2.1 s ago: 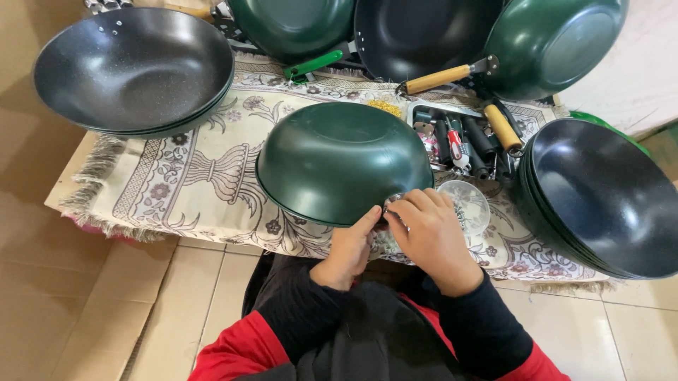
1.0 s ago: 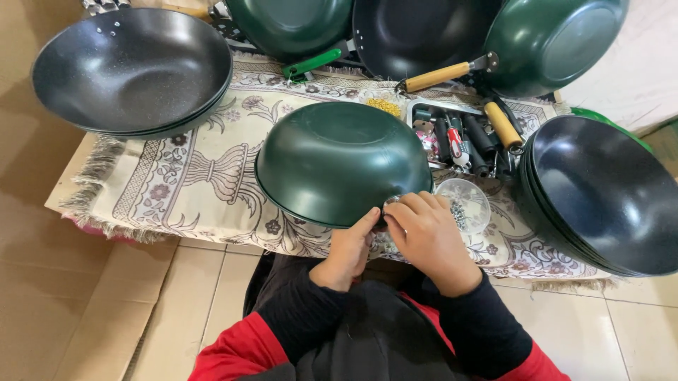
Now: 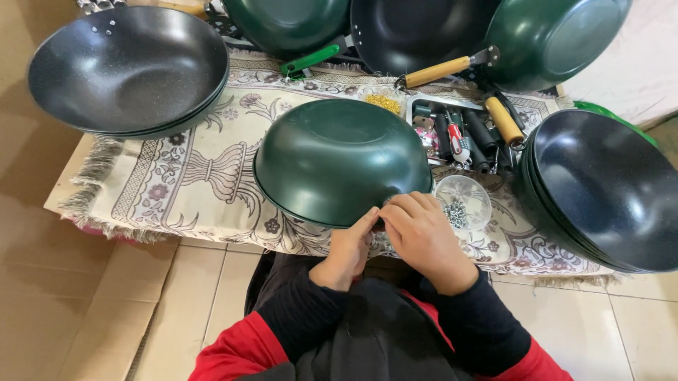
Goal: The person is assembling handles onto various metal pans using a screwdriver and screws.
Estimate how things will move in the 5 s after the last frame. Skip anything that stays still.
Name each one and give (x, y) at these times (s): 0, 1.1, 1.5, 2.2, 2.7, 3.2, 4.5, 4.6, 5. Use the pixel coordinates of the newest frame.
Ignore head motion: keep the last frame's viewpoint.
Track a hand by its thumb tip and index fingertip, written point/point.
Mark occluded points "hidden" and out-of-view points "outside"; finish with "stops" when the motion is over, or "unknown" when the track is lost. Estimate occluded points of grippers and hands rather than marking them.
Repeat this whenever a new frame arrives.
green wok with black interior and metal handle bracket: (342, 162) (343, 163) (343, 163) (343, 164) (348, 167) (338, 167) (309, 161) (298, 156) (264, 142)
left hand: (385, 192)/(383, 203) (386, 192)/(387, 196) (384, 198)/(379, 187) (379, 203)/(375, 192) (376, 208)/(373, 198) (343, 210)/(339, 196) (288, 238)/(297, 206) (257, 214)/(262, 181) (197, 208)/(203, 191)
right hand: (383, 215)/(383, 216) (385, 215)/(380, 211) (386, 213)/(380, 207) (384, 214)/(381, 209) (387, 220)/(390, 217) (431, 222)/(439, 209) (332, 227)/(322, 210) (326, 214)/(314, 215) (311, 103)/(315, 96)

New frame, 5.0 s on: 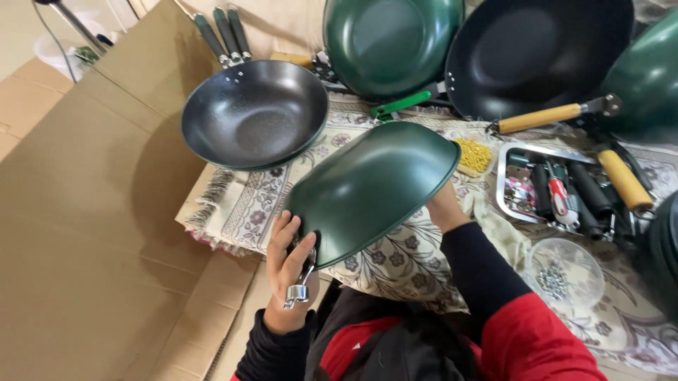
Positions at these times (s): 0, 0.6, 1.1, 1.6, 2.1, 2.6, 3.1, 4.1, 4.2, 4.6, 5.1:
green wok with black interior and metal handle bracket: (371, 193) (379, 182) (407, 209) (408, 216) (409, 212) (409, 212) (409, 212) (417, 216) stops
stars-and-stripes screwdriver: (558, 194) (558, 194) (558, 194) (558, 194) (559, 184) (563, 189) (499, 225) (382, 196) stops
left hand: (311, 252)/(316, 235) (292, 216)/(278, 193) (325, 205)/(323, 205) (335, 218)/(315, 203) (470, 253)/(478, 237) (558, 209)/(558, 206) (511, 233)/(494, 204) (330, 198)/(332, 188) stops
right hand: (413, 155)/(417, 147) (476, 162)/(476, 158) (506, 196)/(511, 184) (490, 209)/(485, 198) (549, 207)/(563, 193) (565, 204)/(573, 192) (500, 259)/(520, 239) (405, 212)/(393, 193) (404, 213)/(391, 195) (403, 212)/(390, 196) (401, 197)/(398, 183)

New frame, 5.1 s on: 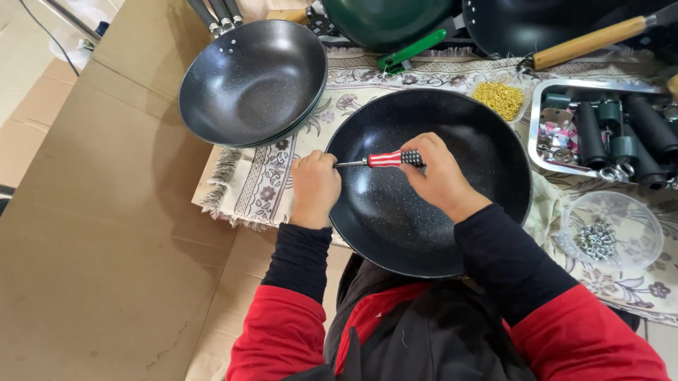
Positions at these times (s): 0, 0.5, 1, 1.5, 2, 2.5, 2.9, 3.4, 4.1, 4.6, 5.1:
left hand: (330, 169)/(335, 163) (330, 168)/(335, 162) (330, 168)/(335, 164) (341, 171)/(341, 163) (342, 168)/(341, 164) (343, 167)/(342, 158) (341, 188)/(339, 170) (340, 186)/(337, 172) stops
right hand: (405, 163)/(401, 149) (414, 168)/(410, 145) (411, 163)/(415, 132) (408, 148)/(418, 151) (407, 157)/(409, 138) (410, 161)/(411, 137) (403, 161)/(413, 150) (417, 153)/(424, 139) (400, 165)/(408, 149) (407, 167)/(405, 147) (405, 167)/(405, 140)

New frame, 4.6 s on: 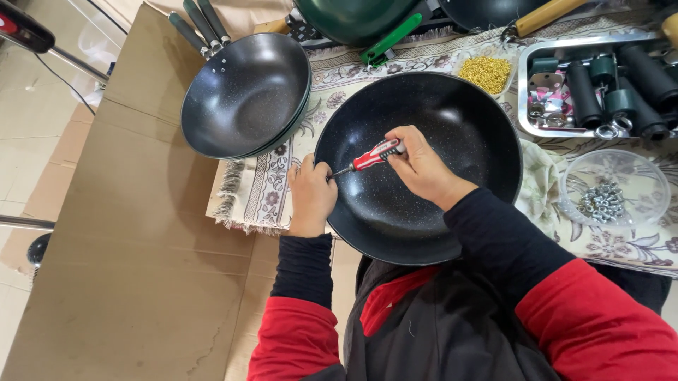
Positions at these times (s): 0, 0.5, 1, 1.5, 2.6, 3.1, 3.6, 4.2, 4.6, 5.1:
green wok with black interior and metal handle bracket: (418, 168) (416, 169) (414, 171) (417, 170) (407, 167) stops
stars-and-stripes screwdriver: (367, 160) (366, 163) (365, 165) (362, 166) (361, 178) (349, 184) (347, 184) (347, 185) (348, 182) (354, 172)
left hand: (329, 181)/(330, 174) (334, 180)/(330, 175) (332, 182)/(329, 178) (330, 182)/(327, 176) (324, 204)/(318, 190) (301, 204)/(312, 194) (298, 203)/(311, 196) (297, 202)/(310, 196) (298, 201)/(310, 195) (305, 191)/(314, 188)
right hand: (394, 156)/(389, 137) (392, 157)/(389, 130) (387, 155)/(387, 138) (382, 160)/(382, 142) (382, 170)/(379, 159) (373, 176)/(369, 164) (370, 176)/(367, 165) (369, 177)/(366, 166) (377, 177)/(367, 158) (381, 156)/(382, 147)

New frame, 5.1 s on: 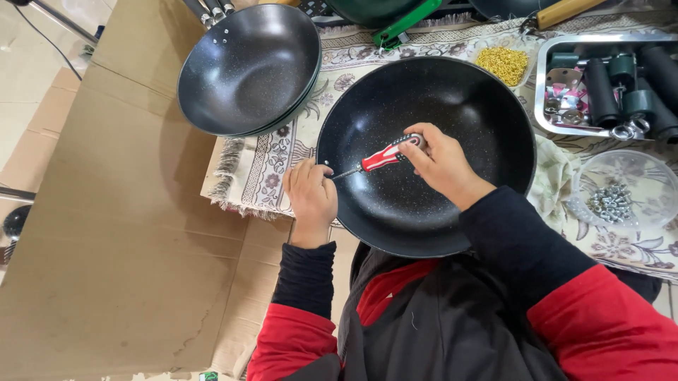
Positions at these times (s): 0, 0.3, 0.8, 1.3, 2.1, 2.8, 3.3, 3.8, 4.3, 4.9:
left hand: (319, 177)/(329, 174) (332, 174)/(331, 174) (335, 173)/(332, 174) (332, 170)/(331, 172) (331, 170)/(331, 173) (329, 171)/(330, 174) stops

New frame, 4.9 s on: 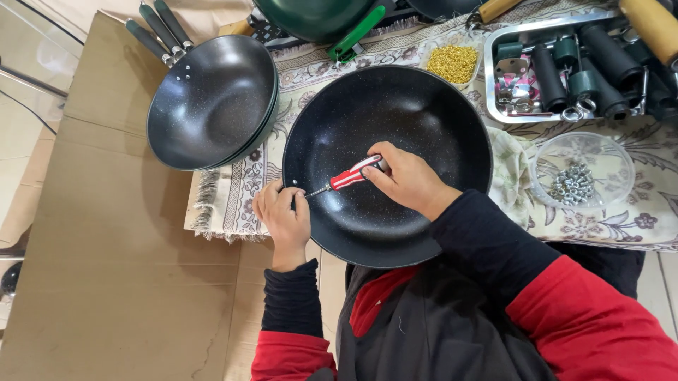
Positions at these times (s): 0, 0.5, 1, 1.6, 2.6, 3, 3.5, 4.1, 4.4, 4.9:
stars-and-stripes screwdriver: (344, 179) (346, 179) (345, 174) (348, 164) (343, 176) stops
left hand: (297, 192)/(300, 196) (297, 194)/(301, 197) (298, 193)/(300, 195) (285, 197)/(296, 185) (286, 197)/(297, 186) (286, 198)/(298, 187) (287, 199)/(298, 187) (287, 200)/(299, 188) (286, 201)/(298, 190) (291, 199)/(302, 195)
right hand: (367, 168)/(371, 155) (368, 169)/(372, 156) (370, 163)/(372, 149) (374, 152)/(376, 139) (368, 166)/(368, 151) (369, 166)/(370, 152) (369, 168)/(370, 154) (368, 166)/(369, 153) (368, 171)/(369, 152) (372, 175)/(363, 153)

